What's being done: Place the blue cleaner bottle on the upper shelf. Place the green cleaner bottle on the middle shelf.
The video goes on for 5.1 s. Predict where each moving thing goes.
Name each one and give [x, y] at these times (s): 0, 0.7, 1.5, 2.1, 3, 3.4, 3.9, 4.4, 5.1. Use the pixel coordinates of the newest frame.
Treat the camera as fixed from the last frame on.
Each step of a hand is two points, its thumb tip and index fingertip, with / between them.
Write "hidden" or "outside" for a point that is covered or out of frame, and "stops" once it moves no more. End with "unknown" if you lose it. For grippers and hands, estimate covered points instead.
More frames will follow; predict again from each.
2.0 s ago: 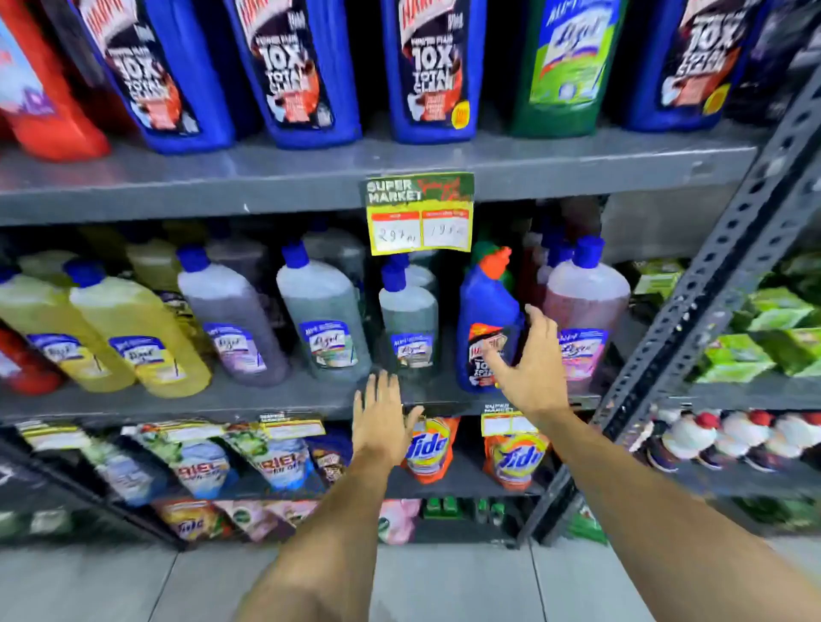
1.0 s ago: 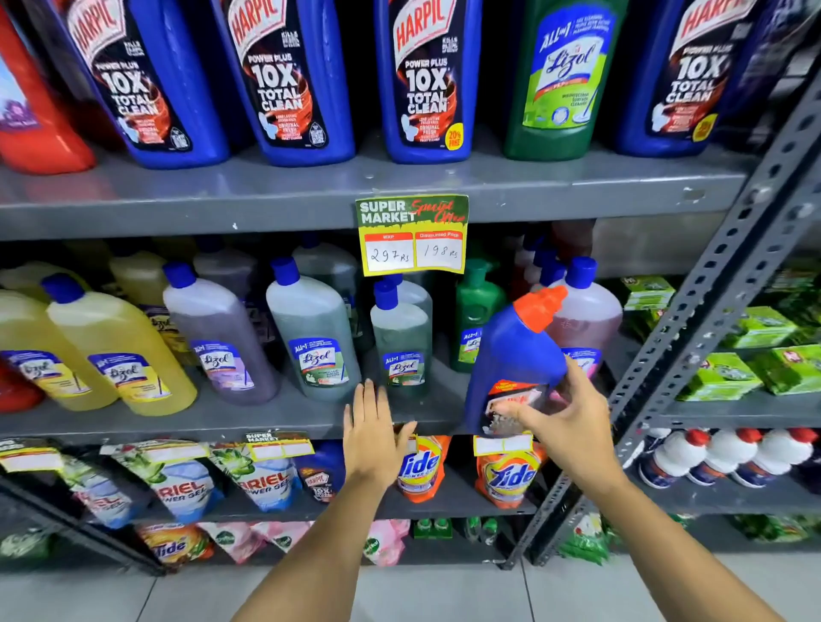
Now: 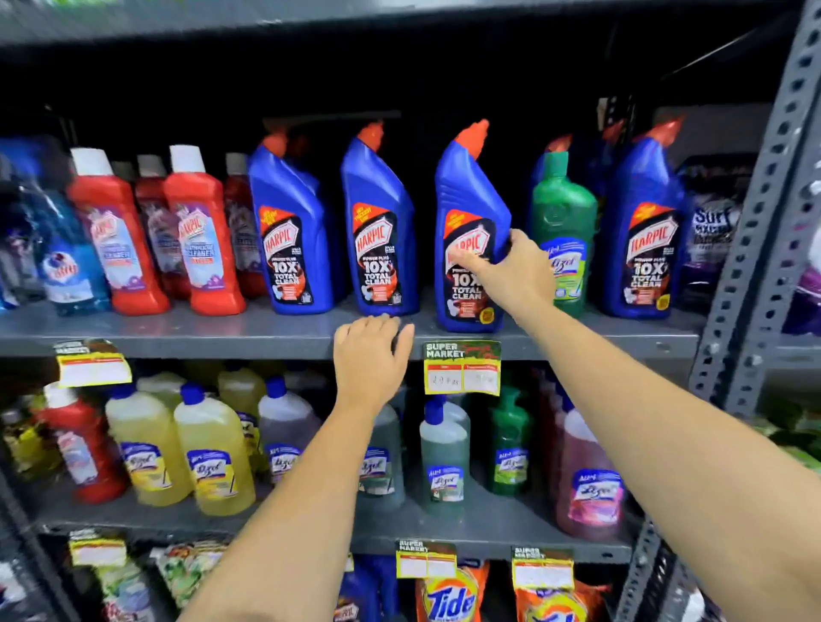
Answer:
green Lizol cleaner bottle: [563, 233] [563, 233] [564, 239] [640, 229] [517, 468] [515, 470] [515, 466] stops
left hand: [405, 325]/[394, 332] [413, 324]/[407, 309] [570, 356]/[561, 329] [546, 454]/[559, 428] [415, 535]/[422, 509] stops
right hand: [449, 249]/[488, 249] [544, 250]/[560, 254] [545, 229]/[579, 216] [625, 233]/[657, 202] [507, 483]/[531, 450] [484, 528]/[538, 493] [484, 510]/[529, 490] [487, 518]/[528, 499] [483, 508]/[523, 502]

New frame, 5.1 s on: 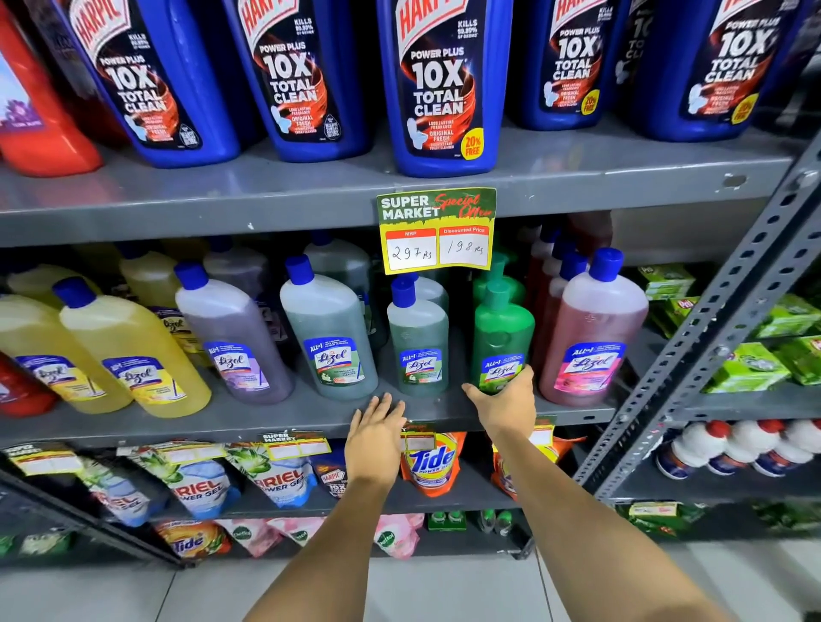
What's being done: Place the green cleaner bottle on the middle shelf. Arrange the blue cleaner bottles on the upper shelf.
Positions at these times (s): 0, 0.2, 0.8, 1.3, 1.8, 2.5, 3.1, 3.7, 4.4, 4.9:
blue Harpic toilet cleaner bottle: [443, 51] [443, 51] [443, 51] outside outside outside outside outside outside outside
green Lizol cleaner bottle: [502, 340] [501, 342] [522, 370] stops
left hand: [389, 421]/[396, 390] [396, 416]/[398, 390] [347, 155]/[346, 147] [343, 157]/[346, 199] [342, 160]/[344, 199] [343, 159]/[346, 187] [351, 159]/[345, 169] [348, 157]/[344, 168] [349, 159]/[347, 171] [351, 162]/[349, 178]
right hand: [464, 385]/[507, 376] [461, 388]/[508, 375] [573, 75]/[582, 77] [328, 47]/outside [468, 73]/outside [493, 124]/[658, 15] [508, 122]/[652, 46] [520, 120]/[627, 58] [518, 121]/[621, 66] [517, 117]/[648, 38]

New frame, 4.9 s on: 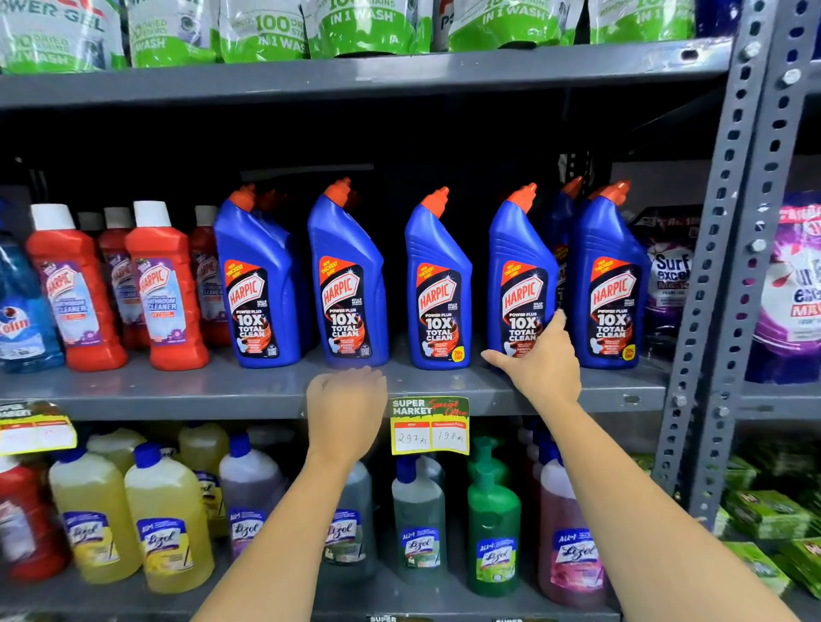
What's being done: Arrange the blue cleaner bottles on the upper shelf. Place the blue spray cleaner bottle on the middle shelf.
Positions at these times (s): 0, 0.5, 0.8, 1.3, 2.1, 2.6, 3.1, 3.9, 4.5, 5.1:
blue Harpic toilet cleaner bottle: [522, 280] [497, 288] hidden hidden hidden hidden hidden hidden hidden hidden
blue Colin spray bottle: [18, 301] [18, 301] [18, 301] [18, 301] [18, 301] [3, 288] outside outside [38, 532] outside
left hand: [375, 377]/[373, 383] [211, 392]/[217, 385] [52, 398]/[63, 394] outside outside outside outside outside/[8, 587] outside/[10, 604] outside/[11, 590]
right hand: [483, 351]/[558, 311] [352, 439]/[349, 412] [175, 448]/[181, 441] [70, 346]/[84, 340] outside/[22, 303] outside/[44, 265] outside/[32, 281] outside/[39, 532] [34, 588]/[100, 532] outside/[40, 564]

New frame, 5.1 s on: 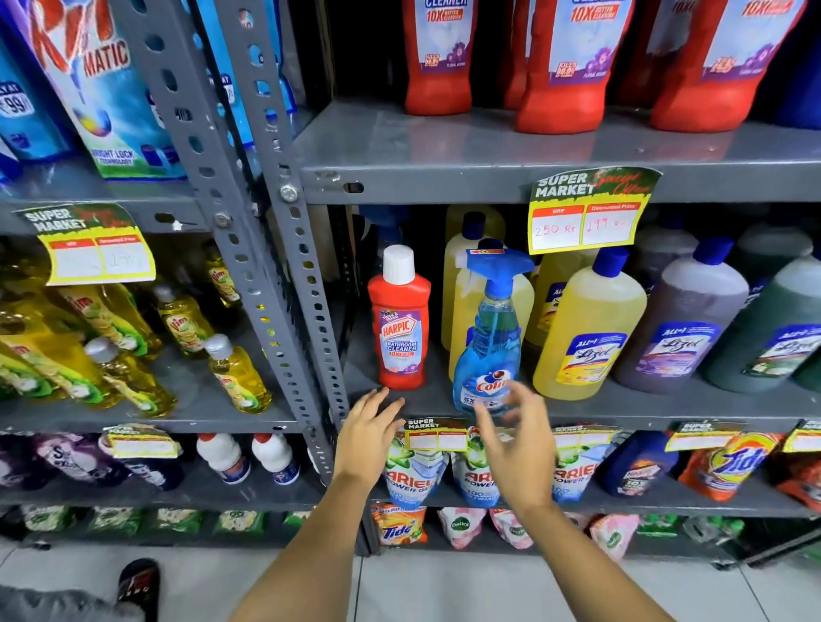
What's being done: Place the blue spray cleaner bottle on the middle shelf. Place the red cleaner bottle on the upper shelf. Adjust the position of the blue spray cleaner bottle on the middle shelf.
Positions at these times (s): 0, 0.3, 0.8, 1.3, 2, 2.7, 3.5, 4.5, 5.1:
red Harpic bathroom cleaner bottle: [400, 321] [400, 321] [393, 327] [487, 186] outside outside outside outside [457, 58]
left hand: [397, 418]/[397, 397] [399, 434]/[398, 410] [399, 434]/[397, 410] [387, 354]/[410, 329] [393, 177]/[386, 157] [391, 177]/[385, 157] [393, 177]/[386, 156] [394, 176]/[386, 153] [400, 433]/[400, 393]
right hand: [475, 405]/[506, 378] [390, 337]/[436, 290] [382, 345]/[407, 328] [445, 260]/[483, 221] outside [428, 76]/[469, 39] [414, 94]/[481, 56] [414, 103]/[503, 32] [519, 368]/[538, 344]

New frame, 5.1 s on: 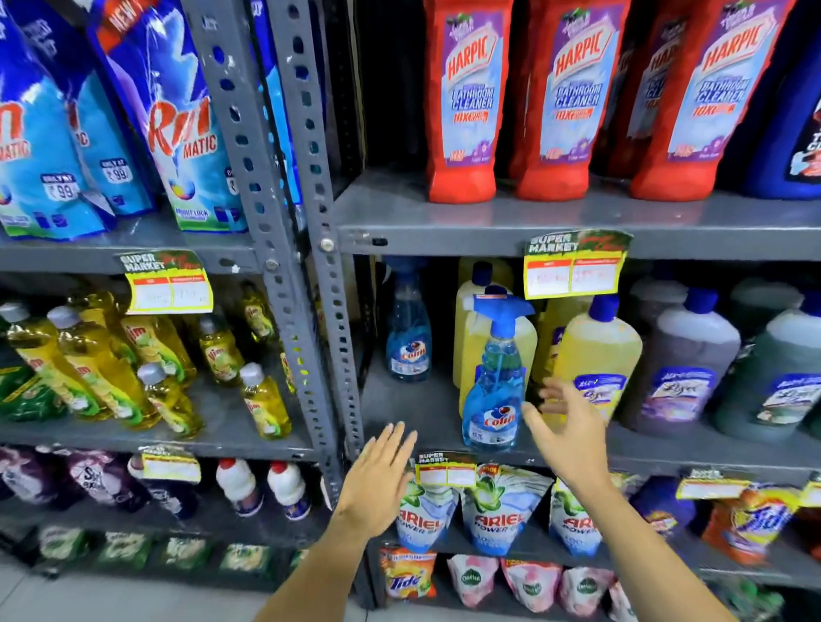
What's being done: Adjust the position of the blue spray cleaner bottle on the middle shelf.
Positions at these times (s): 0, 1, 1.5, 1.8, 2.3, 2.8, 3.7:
blue Colin spray bottle: [496, 381] [428, 361] [417, 361] [406, 354] stops
left hand: [410, 464]/[411, 425] [389, 477]/[409, 428] [418, 487]/[411, 432] [424, 485]/[409, 433] [424, 486]/[410, 433] [428, 485]/[410, 434] [427, 492]/[411, 437]
right hand: [522, 404]/[540, 382] [438, 387]/[478, 370] [424, 375]/[452, 350] [410, 371]/[438, 345] [410, 388]/[426, 354] stops

